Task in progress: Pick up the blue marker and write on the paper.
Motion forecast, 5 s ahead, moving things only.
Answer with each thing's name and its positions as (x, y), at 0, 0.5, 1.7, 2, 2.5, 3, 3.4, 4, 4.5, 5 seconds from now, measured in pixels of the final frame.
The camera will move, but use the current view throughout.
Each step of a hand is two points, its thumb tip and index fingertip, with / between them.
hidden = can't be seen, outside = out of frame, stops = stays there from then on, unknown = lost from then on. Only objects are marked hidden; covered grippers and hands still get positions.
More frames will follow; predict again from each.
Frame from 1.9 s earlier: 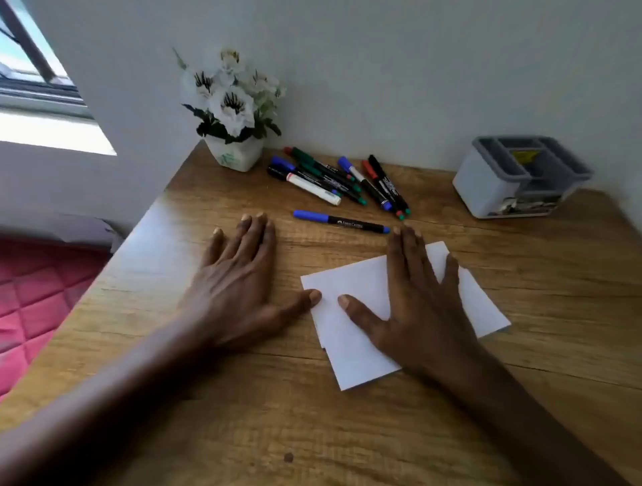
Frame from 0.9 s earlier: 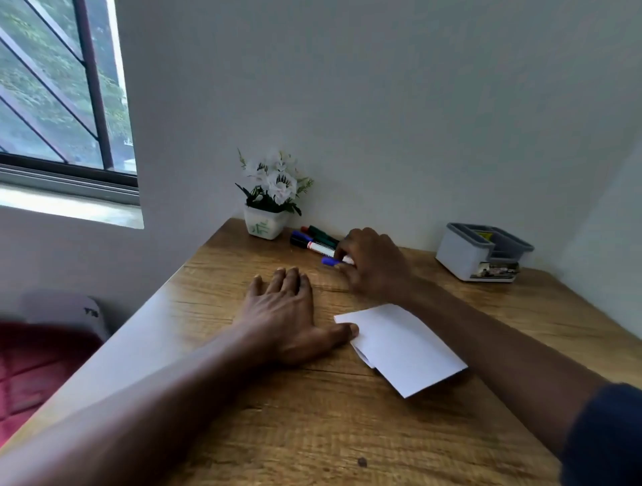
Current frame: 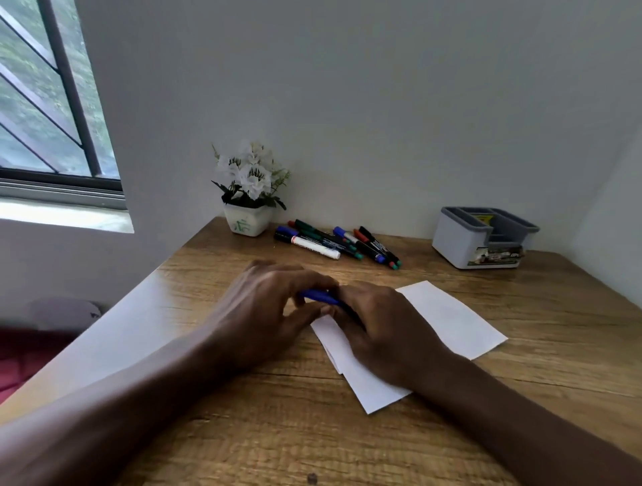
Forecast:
thin black-barrelled blue marker: (346, 309) (350, 303) (360, 289) (380, 312) (368, 300) (367, 297) (366, 300) (367, 295) (370, 294) (365, 288)
blue marker cap: (319, 297) (302, 277) (291, 286) stops
folded white paper: (406, 339) (406, 339) (382, 332) (375, 336) stops
left hand: (329, 305)/(341, 273) (299, 280)/(303, 266) (312, 312)/(299, 261) (310, 314)/(295, 260) (305, 313)/(278, 266) stops
right hand: (329, 308)/(322, 292) (324, 316)/(320, 278) (352, 301)/(317, 287) (331, 293)/(315, 299) (316, 320)/(321, 326) (316, 314)/(320, 321) (314, 316)/(320, 325) (316, 316)/(323, 323) (319, 310)/(327, 320) (318, 305)/(327, 315)

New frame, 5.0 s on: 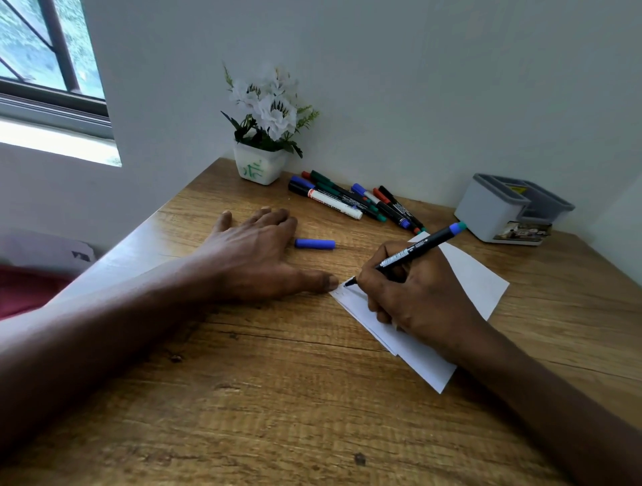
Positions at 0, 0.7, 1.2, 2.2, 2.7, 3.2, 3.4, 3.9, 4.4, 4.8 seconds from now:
thin black-barrelled blue marker: (405, 255) (411, 251) (414, 252) (416, 254) (421, 253) (434, 249) (432, 249) (439, 246) (442, 245) (431, 248)
blue marker cap: (315, 243) (315, 243) (315, 243) (315, 243) (315, 243) (315, 243) (316, 245) (321, 236) (326, 226) (337, 238)
left hand: (336, 278)/(300, 219) (336, 279)/(299, 219) (335, 279)/(299, 220) (333, 280)/(299, 220) (336, 278)/(301, 220) (335, 256)/(324, 209) (329, 250)/(332, 234) (332, 259)/(329, 251) (331, 225)/(328, 232) (334, 239)/(341, 235)
right hand: (356, 269)/(364, 281) (358, 267)/(369, 279) (363, 264)/(373, 278) (364, 265)/(374, 277) (366, 263)/(379, 275) (400, 235)/(373, 234) (400, 237)/(381, 229) (410, 233)/(395, 229) (429, 236)/(394, 231) (414, 239)/(388, 233)

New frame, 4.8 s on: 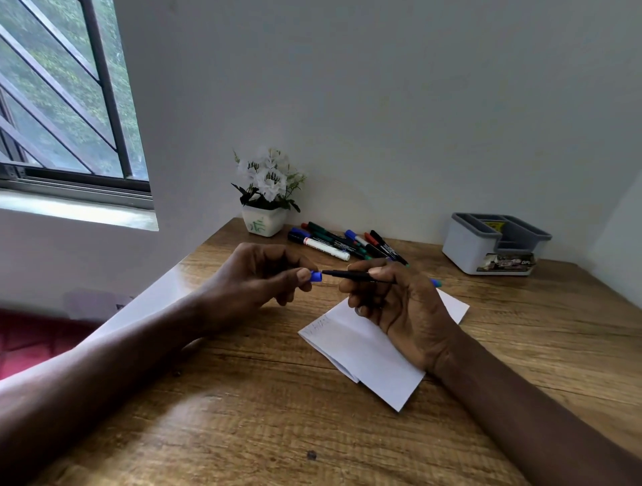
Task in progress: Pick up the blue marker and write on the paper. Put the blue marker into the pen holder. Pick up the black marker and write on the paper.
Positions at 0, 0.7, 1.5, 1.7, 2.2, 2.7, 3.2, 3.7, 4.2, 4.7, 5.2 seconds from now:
thin black-barrelled blue marker: (380, 278) (361, 284) (412, 266) (440, 241) (483, 198) (461, 213) stops
blue marker cap: (312, 276) (319, 284) (402, 223) (448, 200) (493, 173) (461, 202) stops
white-barrelled black whiteboard marker: (320, 246) (320, 246) (320, 246) (320, 246) (320, 246) (320, 246) (320, 246) (312, 244) (359, 260) (362, 286) (366, 290)
black marker cap: (296, 238) (296, 238) (296, 238) (296, 238) (296, 238) (296, 238) (296, 238) (293, 239) (326, 252) (337, 280) (345, 286)
left hand: (304, 275)/(313, 273) (314, 283)/(319, 283) (318, 275)/(295, 268) (318, 286)/(297, 252) (320, 287)/(301, 260) (320, 284)/(305, 260) (319, 286)/(304, 257) (318, 286)/(303, 259) (325, 272)/(322, 221) (339, 283)/(348, 278) (343, 287)/(355, 280)
right hand: (370, 272)/(348, 268) (343, 278)/(340, 286) (411, 246)/(398, 238) (438, 230)/(458, 204) (481, 200)/(486, 192) (473, 202)/(485, 205) (362, 230)/(359, 231) (322, 248)/(321, 238) (364, 269)/(363, 256) (356, 291)/(366, 285) (348, 291)/(375, 302)

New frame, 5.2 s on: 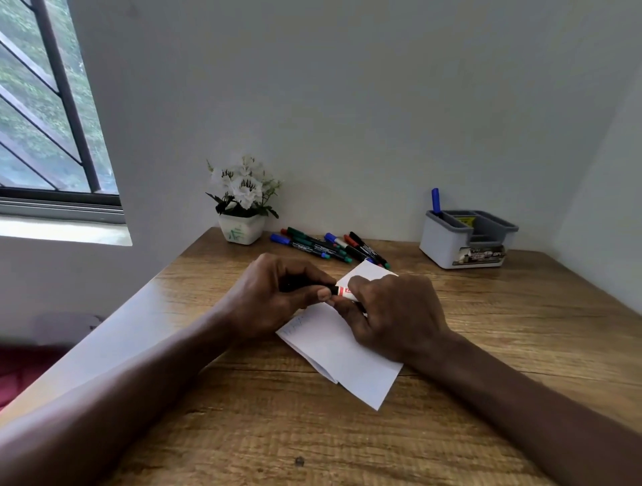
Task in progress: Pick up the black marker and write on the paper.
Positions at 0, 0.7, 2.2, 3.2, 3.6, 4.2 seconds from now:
white-barrelled black whiteboard marker: (348, 293) (348, 293) (375, 303) (361, 285) (358, 285) (353, 287)
black marker cap: (327, 290) (327, 290) (288, 278) (285, 286) stops
left hand: (324, 291)/(336, 284) (321, 279)/(335, 291) (300, 281)/(297, 265) (305, 313)/(279, 268) stops
right hand: (330, 295)/(357, 304) (326, 294)/(355, 301) (351, 293)/(361, 301) (325, 280)/(315, 287) (319, 304)/(328, 306) (316, 300)/(326, 303)

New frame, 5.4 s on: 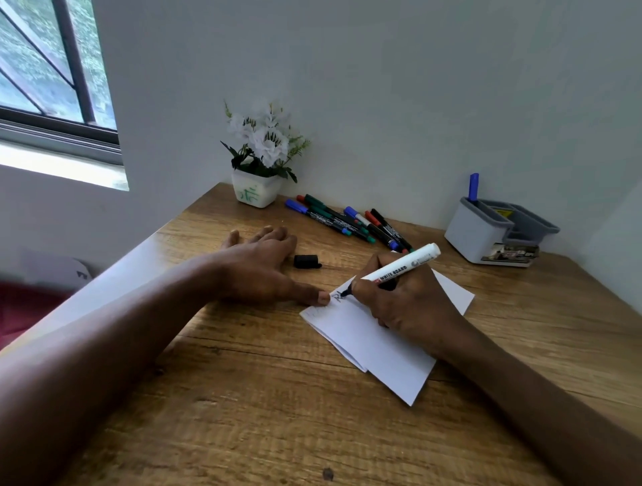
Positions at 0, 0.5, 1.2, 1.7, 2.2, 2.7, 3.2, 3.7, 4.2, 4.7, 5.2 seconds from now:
white-barrelled black whiteboard marker: (393, 270) (394, 268) (401, 271) (407, 273) (409, 272) (412, 268) (417, 264) (433, 252) (420, 260) (426, 253) (415, 259)
black marker cap: (307, 262) (307, 262) (307, 262) (307, 262) (307, 262) (307, 262) (307, 262) (315, 240) (347, 254) (350, 252) (343, 246)
left hand: (327, 297)/(299, 239) (328, 295)/(300, 237) (329, 294)/(302, 238) (330, 297)/(301, 241) (329, 296)/(302, 240) (328, 296)/(303, 240) (331, 294)/(303, 239) (320, 249)/(330, 231) (347, 262)/(361, 248) (350, 262)/(356, 249) (341, 262)/(350, 240)
right hand: (347, 280)/(356, 285) (352, 278)/(358, 280) (362, 277)/(362, 273) (362, 281)/(371, 284) (364, 277)/(374, 281) (368, 270)/(376, 275) (380, 261)/(383, 268) (413, 241)/(396, 237) (405, 249)/(382, 245) (415, 245)/(401, 246) (407, 264)/(391, 244)

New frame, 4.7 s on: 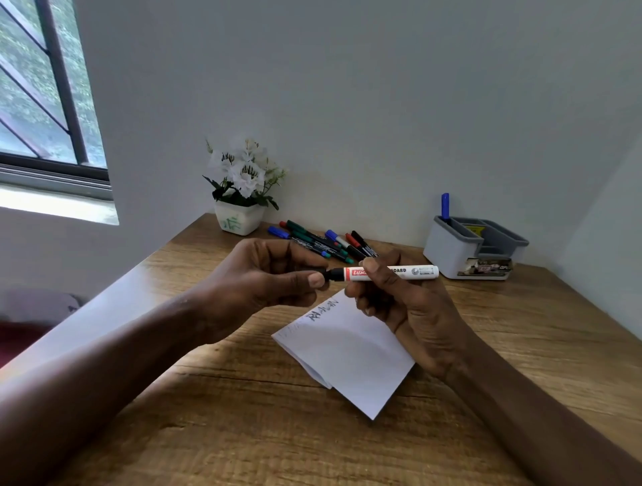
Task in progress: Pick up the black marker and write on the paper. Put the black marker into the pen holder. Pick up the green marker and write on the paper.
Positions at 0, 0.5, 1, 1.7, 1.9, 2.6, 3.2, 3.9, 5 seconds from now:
white-barrelled black whiteboard marker: (381, 273) (372, 279) (372, 279) (383, 264) (412, 249) (451, 212) (449, 217) (447, 223) (447, 223)
black marker cap: (317, 275) (309, 269) (320, 278) (368, 223) (424, 203) (452, 194) (447, 202) (442, 211) (442, 211)
thin black marker with green end: (364, 243) (364, 243) (364, 243) (364, 243) (364, 243) (364, 243) (364, 243) (367, 252) (365, 294)
left hand: (314, 284)/(323, 271) (307, 285)/(318, 263) (317, 284)/(331, 280) (314, 290)/(303, 259) (310, 299)/(303, 264) (310, 298)/(307, 263) (315, 299)/(306, 263) (317, 298)/(308, 263) (338, 291)/(349, 282)
right hand: (371, 265)/(360, 266) (364, 283)/(351, 265) (358, 280)/(341, 268) (406, 237)/(376, 236) (420, 236)/(423, 223) (451, 216)/(457, 214) (402, 221)/(395, 221) (370, 251)/(375, 249) (358, 294)/(360, 296)

